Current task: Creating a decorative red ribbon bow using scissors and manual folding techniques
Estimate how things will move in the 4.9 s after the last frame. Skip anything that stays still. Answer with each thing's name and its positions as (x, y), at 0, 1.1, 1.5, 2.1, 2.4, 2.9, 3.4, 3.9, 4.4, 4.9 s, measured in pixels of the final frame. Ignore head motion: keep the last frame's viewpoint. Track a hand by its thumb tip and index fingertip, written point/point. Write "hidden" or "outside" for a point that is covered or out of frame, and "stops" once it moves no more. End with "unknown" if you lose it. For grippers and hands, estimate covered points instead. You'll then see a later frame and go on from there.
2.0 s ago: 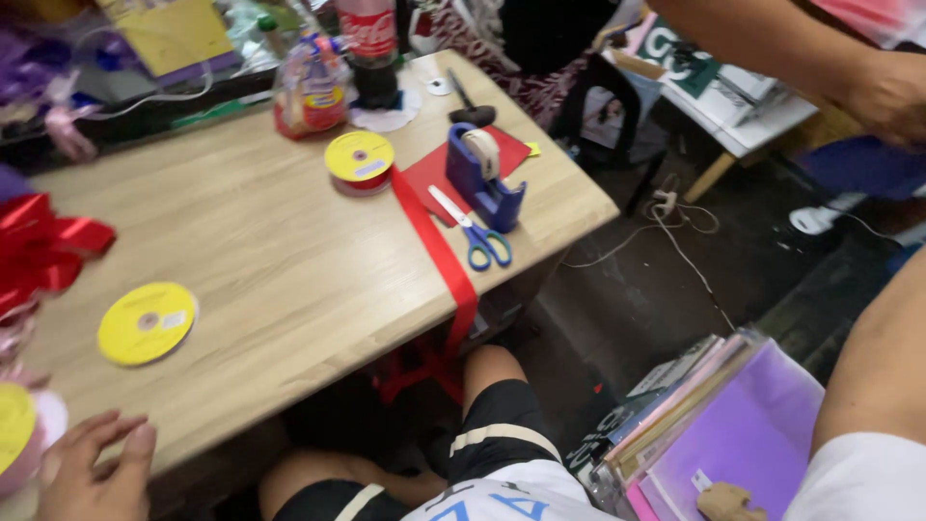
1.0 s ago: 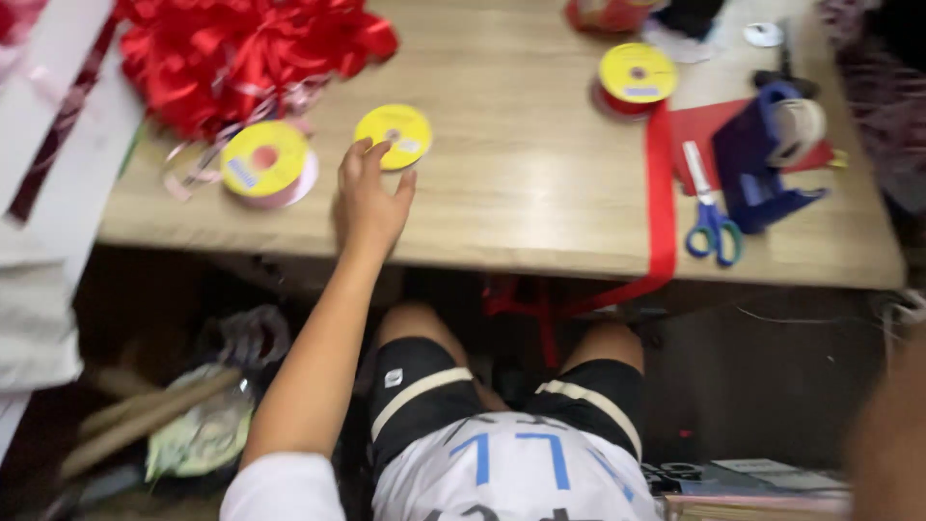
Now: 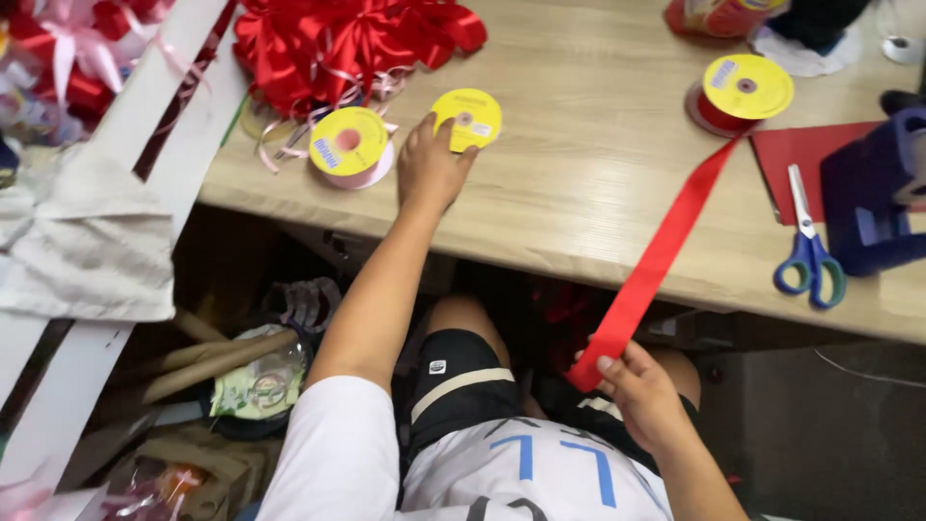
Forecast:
red satin ribbon: (637, 297) (437, 217) (488, 193) (543, 344) (621, 315) (602, 304) (605, 276) (595, 323) (661, 264) (597, 323)
right hand: (602, 360)/(596, 340) (721, 158)/(708, 164) (602, 285)/(641, 176) (603, 340)/(587, 342) (726, 290)/(701, 278) (626, 277)/(614, 277) (638, 271)/(625, 237) (782, 293)/(764, 250) (899, 281)/(898, 289) (629, 309)/(621, 303)

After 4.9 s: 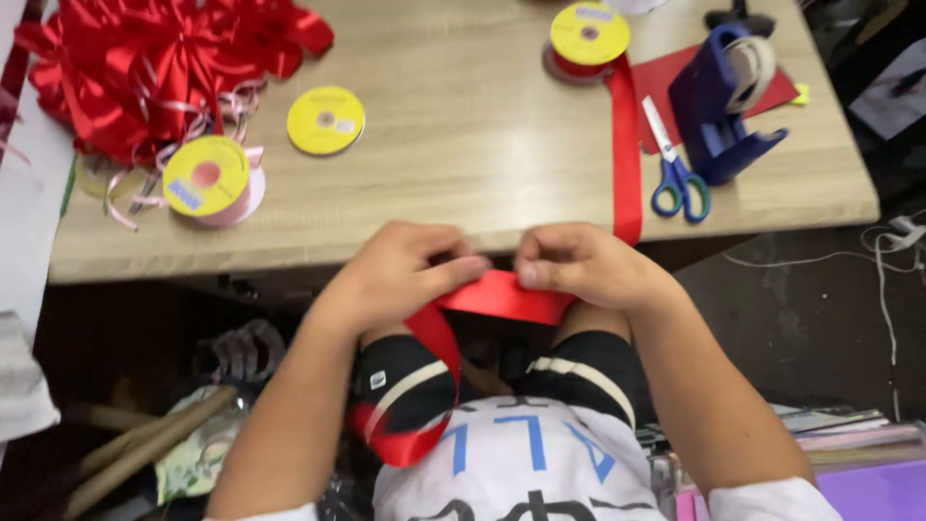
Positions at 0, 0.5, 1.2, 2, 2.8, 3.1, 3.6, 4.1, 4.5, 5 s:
red satin ribbon: (495, 295) (500, 340) (499, 329) (544, 225) (586, 186) (608, 214) (588, 196) (595, 199) (600, 209) (609, 211)
light wooden drawer: (282, 289) (282, 289) (282, 289) (279, 295) (223, 342) (221, 352) stops
yellow banknote: hidden hidden hidden hidden (607, 54) (612, 229) (543, 217) (521, 217) stops
left hand: (484, 272)/(469, 280) (490, 312)/(484, 317) (455, 318)/(443, 325) (255, 286)/(258, 278) (255, 390)/(254, 386) (222, 434)/(223, 432) (255, 262)/(251, 265) (248, 228)/(245, 228) (248, 212)/(245, 207) (205, 284)/(197, 276)
right hand: (515, 275)/(510, 271) (509, 327)/(500, 312) (548, 339)/(555, 335) (566, 218)/(562, 216) (634, 78)/(619, 112) (616, 129)/(635, 147) (547, 216)/(550, 219) (523, 218)/(528, 225) (518, 222)/(519, 222) (526, 219)/(532, 227)

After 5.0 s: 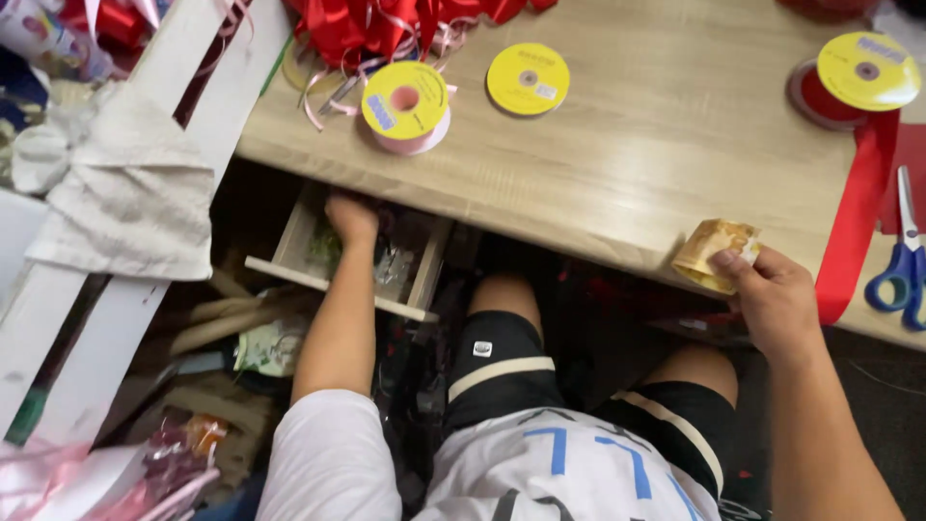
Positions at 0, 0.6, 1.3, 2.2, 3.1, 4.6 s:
red satin ribbon: (836, 282) (825, 305) (849, 319) (562, 325) (620, 286) (615, 280)
yellow banknote: (716, 253) (690, 268) (665, 281) (513, 251) hidden hidden
purple banknote: hidden (860, 232) outside hidden hidden hidden
left hand: (357, 200)/(352, 190) (830, 214)/(904, 188) outside (487, 253)/(488, 239) (355, 182)/(352, 164) (351, 201)/(357, 193)
right hand: (720, 254)/(721, 264) (682, 277)/(688, 282) (703, 294)/(707, 305) (518, 243)/(525, 259) (634, 242)/(629, 254) (635, 241)/(630, 252)

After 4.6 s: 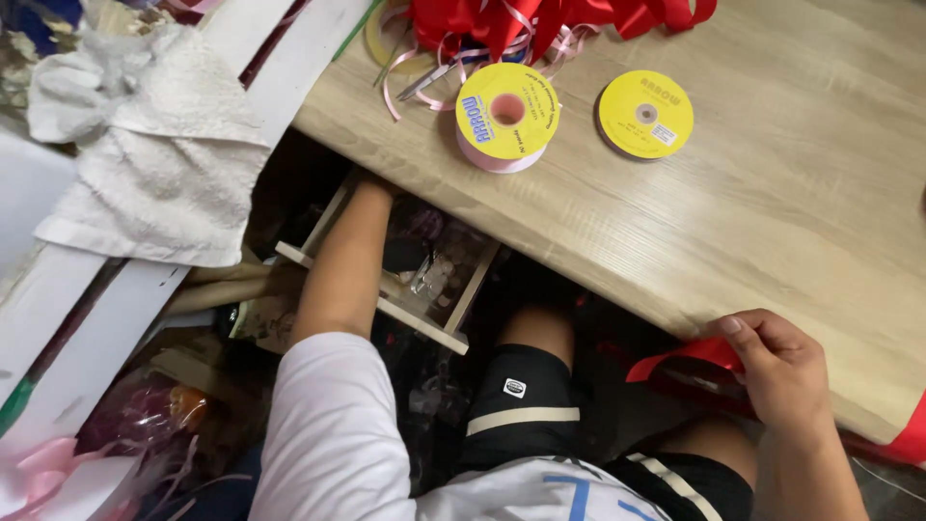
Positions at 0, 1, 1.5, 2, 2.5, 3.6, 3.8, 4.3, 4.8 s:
red satin ribbon: (694, 356) (722, 380) outside (774, 502) (806, 477) (786, 423) (784, 428) (729, 403) (787, 436)
light wooden drawer: (394, 275) (411, 246) (473, 242) (491, 259) stops
left hand: (399, 189)/(406, 182) (456, 293)/(444, 293) (487, 245)/(470, 244) (782, 480)/(780, 469) (794, 444)/(805, 409) (793, 425)/(823, 356) (788, 420)/(806, 340) (740, 404)/(737, 382) (794, 435)/(788, 429)
right hand: (728, 320)/(719, 331) (744, 363)/(733, 363) (776, 520)/(770, 496) (819, 509)/(820, 477) (857, 513)/(866, 470) (763, 440)/(759, 428) (761, 440)/(758, 429) outside outside

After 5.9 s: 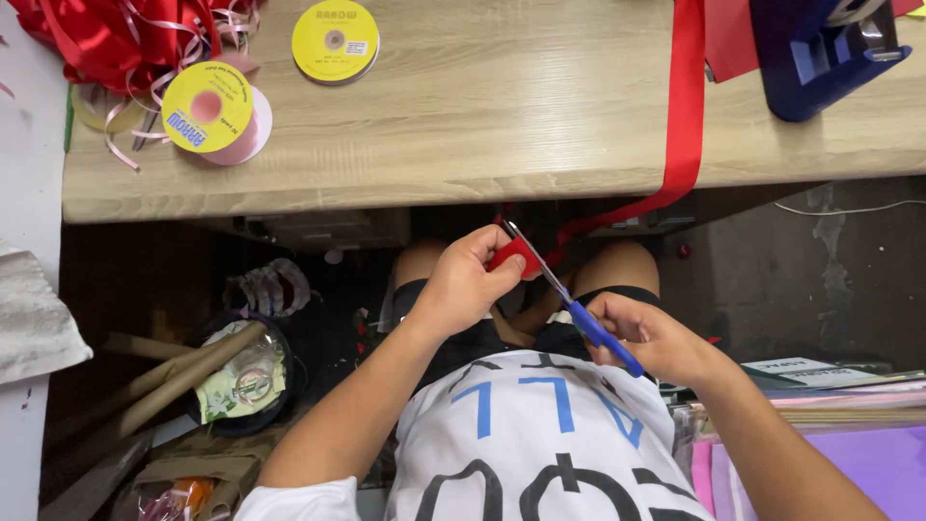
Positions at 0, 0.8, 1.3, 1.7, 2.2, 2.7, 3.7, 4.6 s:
red satin ribbon: (518, 258) (528, 271) (527, 271) (522, 266) (519, 251) (516, 256) (516, 257) (566, 246)
blue-handled scissors: (570, 301) (573, 304) (572, 302) (681, 200) (621, 271) (592, 291) (632, 248) (770, 109)
left hand: (525, 258)/(522, 262) (536, 271)/(531, 275) (533, 271)/(529, 273) (524, 261)/(522, 264) (525, 242)/(517, 253) (526, 253)/(524, 254) (523, 251)/(528, 248) (569, 234)/(562, 212)
right hand: (590, 353)/(580, 335) (587, 356)/(582, 336) (586, 353)/(584, 336) (705, 253)/(703, 231) (649, 317)/(634, 294) (615, 335)/(608, 316) (652, 294)/(639, 263) (584, 262)/(579, 219)

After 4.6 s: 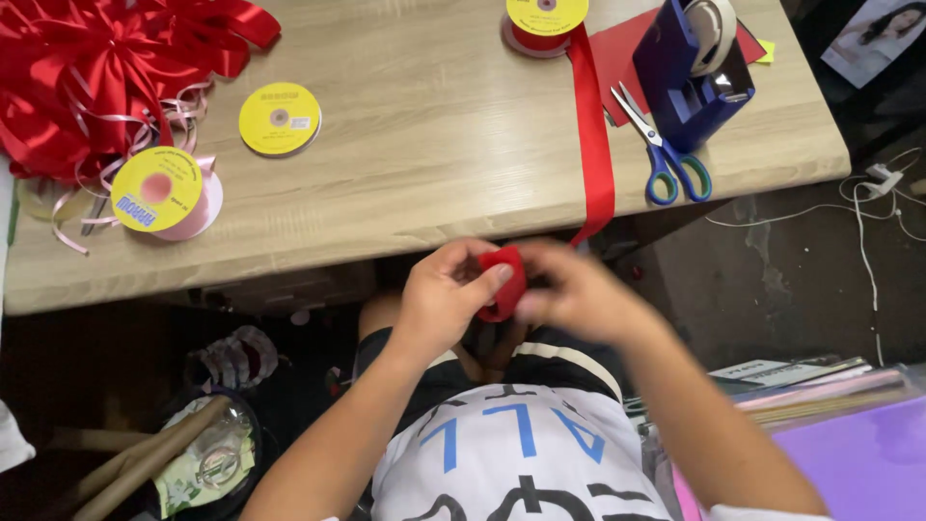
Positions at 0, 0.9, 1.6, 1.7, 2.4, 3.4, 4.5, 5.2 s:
red satin ribbon: (503, 281) (517, 246) (493, 268) (492, 267) (478, 246) (463, 262) (453, 271) (454, 265)
left hand: (503, 270)/(496, 250) (481, 254)/(470, 242) (464, 269)/(463, 260) (461, 262)/(457, 254) (474, 266)/(462, 254) (447, 259)/(441, 256) (437, 273)/(439, 262) (456, 263)/(451, 262)
right hand: (522, 294)/(513, 255) (531, 258)/(528, 250) (498, 246)/(497, 249) (495, 249)/(493, 246) (492, 241)/(491, 235) (514, 250)/(511, 228) (499, 278)/(497, 257) (470, 264)/(476, 257)

